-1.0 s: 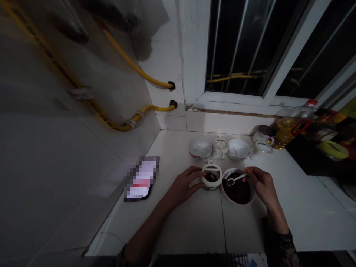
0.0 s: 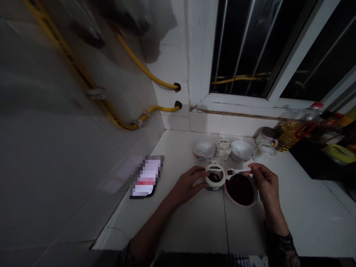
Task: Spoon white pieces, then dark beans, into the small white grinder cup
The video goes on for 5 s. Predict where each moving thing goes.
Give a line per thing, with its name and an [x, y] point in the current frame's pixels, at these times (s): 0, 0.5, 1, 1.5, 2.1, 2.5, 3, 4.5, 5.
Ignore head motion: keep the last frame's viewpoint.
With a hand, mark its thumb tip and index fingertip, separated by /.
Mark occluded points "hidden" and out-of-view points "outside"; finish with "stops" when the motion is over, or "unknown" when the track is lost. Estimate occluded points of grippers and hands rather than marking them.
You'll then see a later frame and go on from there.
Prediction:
small white plastic spoon: [237, 171] [233, 174] [238, 184] [241, 181] [241, 180] [241, 180] [236, 171] [242, 181] [242, 181]
right hand: [251, 164]/[248, 167] [247, 172]/[240, 172] [242, 175]/[241, 183] [251, 171]/[249, 175] [251, 170]/[250, 174] [251, 170]/[250, 174] [251, 165]/[247, 168] [251, 170]/[249, 174] [251, 170]/[249, 174]

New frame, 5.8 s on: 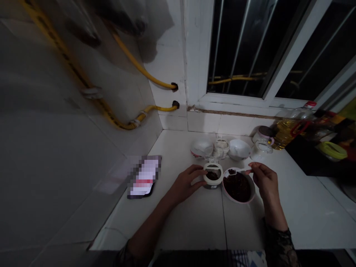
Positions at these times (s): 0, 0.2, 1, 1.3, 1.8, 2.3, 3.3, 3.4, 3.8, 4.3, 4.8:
small white plastic spoon: [239, 170] [223, 171] [234, 180] [237, 179] [238, 175] [219, 175] [238, 179] [239, 179] [238, 172] [230, 172] [236, 183]
right hand: [251, 163]/[249, 166] [236, 169]/[231, 169] [241, 170]/[238, 174] [246, 168]/[244, 172] [248, 165]/[247, 169] [232, 176]/[224, 175] [247, 170]/[245, 173] [247, 169]/[246, 172] [249, 164]/[248, 168] [244, 171]/[237, 171] [240, 173]/[239, 182]

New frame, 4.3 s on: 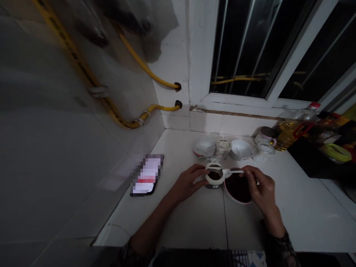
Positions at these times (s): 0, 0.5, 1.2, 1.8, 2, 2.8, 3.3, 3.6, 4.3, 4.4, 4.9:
small white plastic spoon: [233, 172] [237, 184] [242, 179] [230, 170] [222, 175] [238, 181] [241, 178] [237, 169] [243, 183] [239, 185] [241, 183]
right hand: [246, 172]/[239, 171] [242, 173]/[241, 182] [252, 170]/[250, 174] [244, 168]/[240, 169] [237, 176]/[230, 176] [246, 173]/[244, 176] [252, 172]/[250, 173] [252, 166]/[247, 167] [252, 176]/[248, 177] [247, 176]/[243, 180] [250, 174]/[247, 177]

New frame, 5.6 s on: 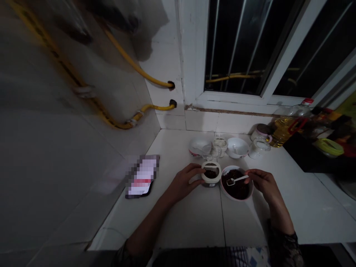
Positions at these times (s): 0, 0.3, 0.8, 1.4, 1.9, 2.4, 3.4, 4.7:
small white plastic spoon: [236, 180] [238, 175] [220, 172] [236, 179] [236, 175] [237, 177] [236, 179] [234, 173]
right hand: [247, 173]/[244, 174] [249, 169]/[247, 170] [236, 178]/[226, 174] [246, 183]/[238, 178] [246, 173]/[241, 172] [247, 169]/[246, 173] [247, 173]/[245, 174] [242, 168]/[239, 171]

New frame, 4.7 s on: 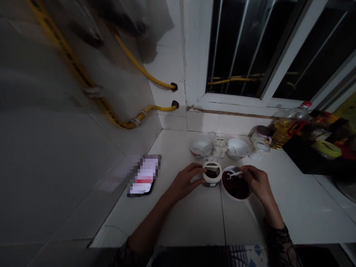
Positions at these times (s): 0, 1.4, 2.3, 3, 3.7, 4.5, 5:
right hand: [242, 168]/[239, 171] [247, 165]/[243, 166] [247, 170]/[245, 171] [247, 166]/[246, 167] [249, 168]/[245, 169] stops

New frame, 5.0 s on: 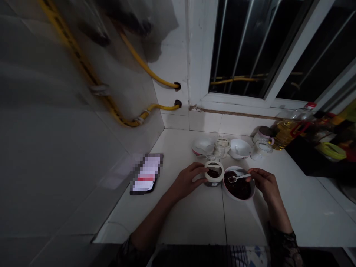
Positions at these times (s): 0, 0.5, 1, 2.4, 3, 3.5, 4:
small white plastic spoon: [239, 177] [219, 172] [235, 179] [223, 169] [237, 180] [241, 179] [240, 179]
right hand: [249, 170]/[248, 172] [232, 173]/[226, 172] [244, 171]/[241, 175] [236, 169]/[231, 169] [245, 172]/[244, 176] [250, 172]/[249, 173] [248, 172]/[247, 175]

